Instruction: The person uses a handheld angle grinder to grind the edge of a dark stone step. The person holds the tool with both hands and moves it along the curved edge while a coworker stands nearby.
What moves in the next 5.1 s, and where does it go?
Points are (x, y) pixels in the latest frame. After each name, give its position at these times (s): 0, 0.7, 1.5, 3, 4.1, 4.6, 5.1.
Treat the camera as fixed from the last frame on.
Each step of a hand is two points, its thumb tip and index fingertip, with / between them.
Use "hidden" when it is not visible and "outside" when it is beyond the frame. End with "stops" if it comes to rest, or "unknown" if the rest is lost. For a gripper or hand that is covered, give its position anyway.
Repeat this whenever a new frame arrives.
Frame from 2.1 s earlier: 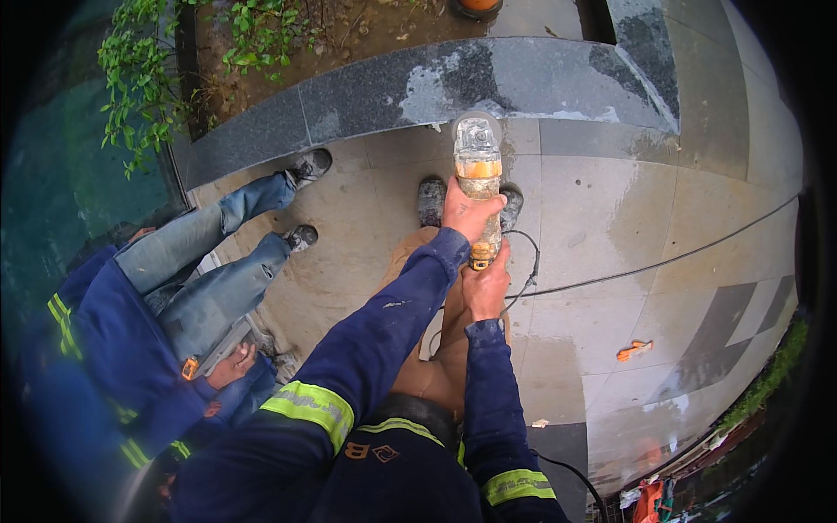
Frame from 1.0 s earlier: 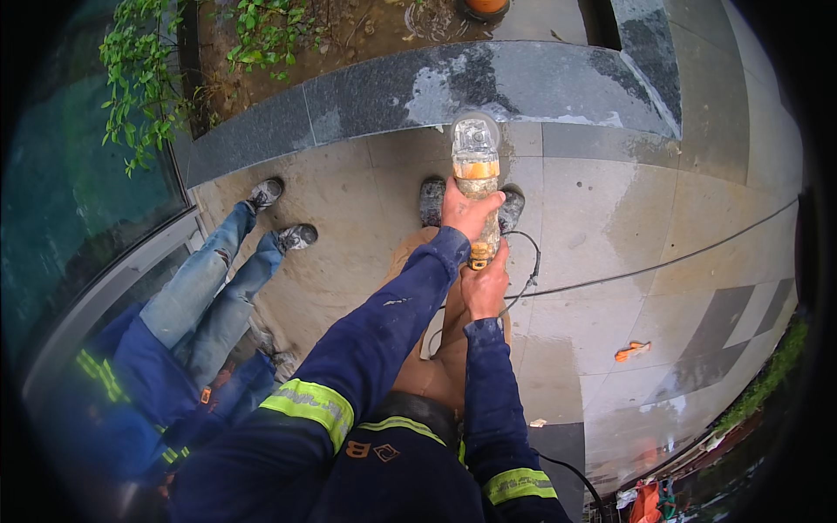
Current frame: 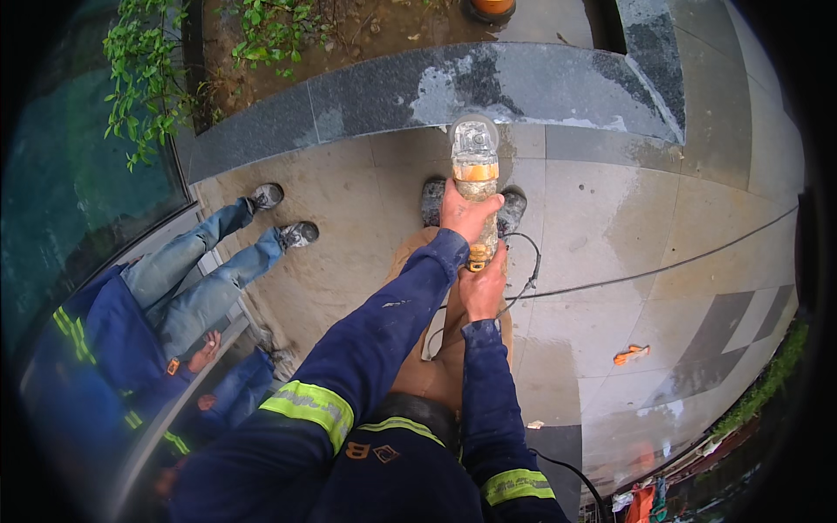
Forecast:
orange corded angle grinder: (476, 190) (466, 186) (465, 182) (462, 188) (471, 187) (462, 184) (457, 181)
left hand: (497, 197)/(469, 179) (489, 191)/(463, 175) (488, 189)/(462, 171) (485, 194)/(458, 177) (492, 193)/(464, 176) (482, 189)/(457, 174) (479, 187)/(454, 172)

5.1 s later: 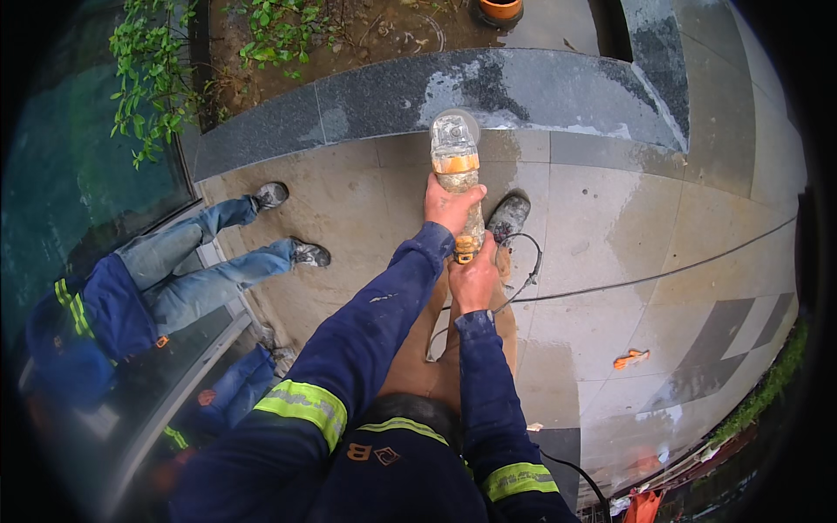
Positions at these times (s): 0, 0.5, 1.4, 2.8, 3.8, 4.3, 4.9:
orange corded angle grinder: (459, 183) (454, 187) (457, 182) (471, 189) (480, 194) (487, 191) (489, 188)
left hand: (481, 189)/(456, 174) (478, 192)/(453, 176) (481, 189)/(456, 173) (496, 198)/(469, 181) (502, 201)/(474, 183) (509, 201)/(481, 181) (512, 198)/(483, 179)
right hand: (459, 262)/(488, 232) (457, 264)/(484, 234) (459, 261)/(486, 232) (467, 263)/(499, 237) (473, 263)/(505, 239) stops

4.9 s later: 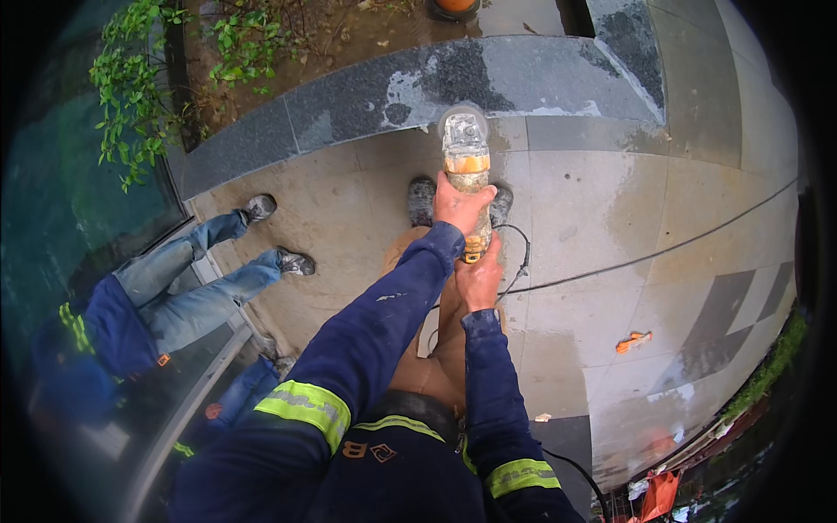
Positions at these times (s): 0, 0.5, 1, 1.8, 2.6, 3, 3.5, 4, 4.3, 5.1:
orange corded angle grinder: (468, 182) (468, 183) (486, 181) (498, 188) (495, 186) (508, 185) (471, 188) (520, 191) stops
left hand: (492, 190)/(461, 174) (491, 190)/(461, 172) (509, 189)/(478, 170) (519, 198)/(486, 179) (516, 195)/(479, 176) unknown
right hand: (462, 257)/(494, 231) (458, 254)/(492, 231) (471, 256)/(505, 230) (476, 263)/(513, 238) (474, 260)/(508, 236) (483, 262)/(520, 237) (468, 267)/(496, 236) (506, 267)/(539, 239) stops

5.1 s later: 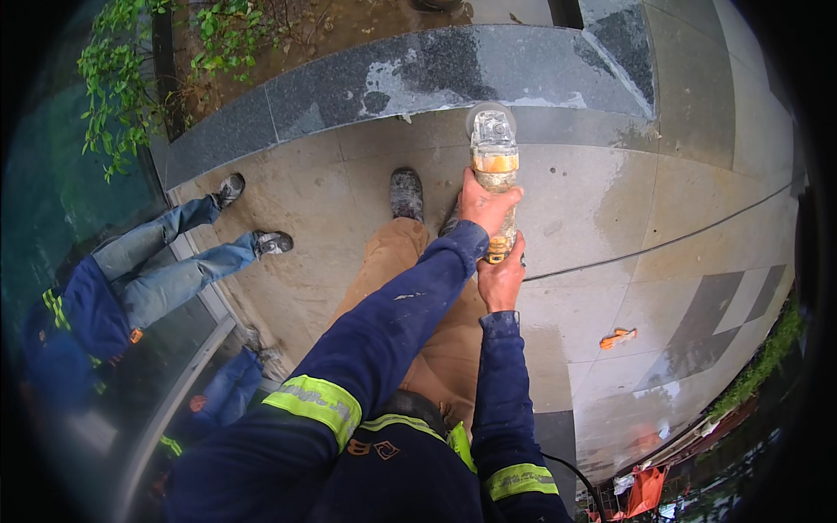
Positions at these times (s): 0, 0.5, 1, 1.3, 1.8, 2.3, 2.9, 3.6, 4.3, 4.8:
orange corded angle grinder: (496, 180) (487, 181) (470, 182) (498, 179) (494, 179) (476, 182) (477, 182) (464, 185) (463, 183) (459, 180)
left hand: (516, 189)/(487, 170) (510, 188)/(480, 170) (495, 189)/(468, 172) (520, 190)/(488, 169) (517, 188)/(485, 168) (497, 191)/(464, 174) (496, 191)/(467, 171) (482, 195)/(453, 175) (481, 192)/(452, 174) (478, 188)/(449, 170)
right hand: (483, 257)/(515, 229) (478, 259)/(510, 230) (468, 261)/(498, 231) (483, 256)/(518, 230) (478, 254)/(514, 228) (463, 259)/(495, 231) (465, 259)/(497, 232) (454, 260)/(486, 233) (453, 260)/(485, 232) (450, 258)/(480, 230)

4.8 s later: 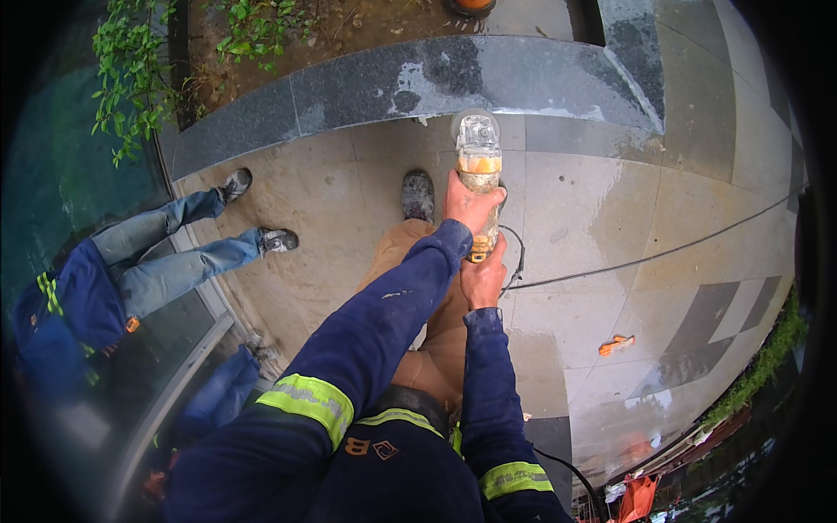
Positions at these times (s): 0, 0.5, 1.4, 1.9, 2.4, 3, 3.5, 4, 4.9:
orange corded angle grinder: (480, 183) (476, 182) (467, 183) (458, 185) (455, 185) (452, 183) (457, 186) (476, 180) (488, 184)
left hand: (499, 191)/(471, 173) (499, 192)/(471, 172) (484, 192)/(457, 175) (479, 192)/(452, 175) (476, 194)/(450, 176) (473, 193)/(446, 175) (479, 194)/(452, 176) (497, 191)/(469, 171) (508, 195)/(480, 175)
right hand: (467, 259)/(496, 233) (465, 259)/(496, 232) (455, 258)/(485, 232) (451, 256)/(481, 231) (449, 254)/(479, 232) (444, 249)/(475, 229) (448, 253)/(479, 232) (461, 252)/(490, 229) (468, 258)/(501, 234)

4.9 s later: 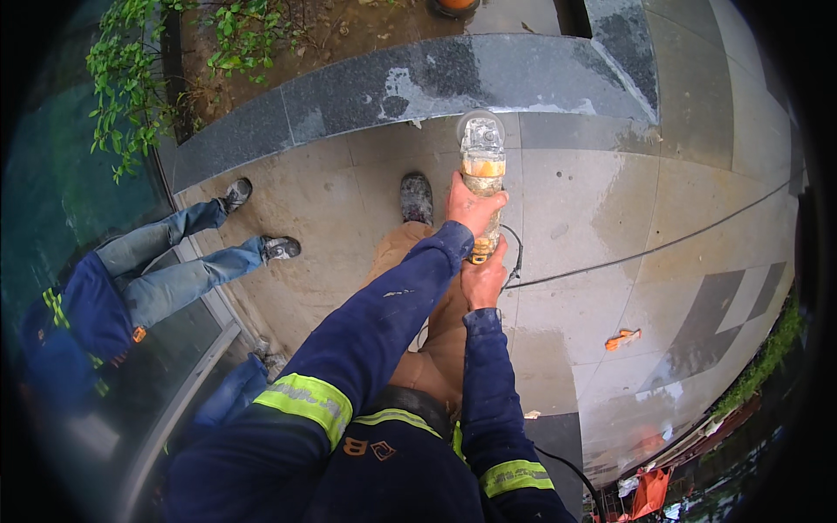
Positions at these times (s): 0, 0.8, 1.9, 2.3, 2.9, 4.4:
orange corded angle grinder: (483, 184) (482, 186) (474, 184) (463, 181) (466, 176) (454, 166)
left hand: (502, 195)/(474, 175) (501, 195)/(472, 175) (495, 193)/(467, 174) (482, 189)/(456, 172) (484, 185)/(459, 167) (472, 170)/(445, 154)
right hand: (466, 259)/(498, 233) (468, 261)/(498, 235) (466, 260)/(494, 233) (458, 258)/(486, 232) (457, 251)/(490, 227) (449, 242)/(479, 215)

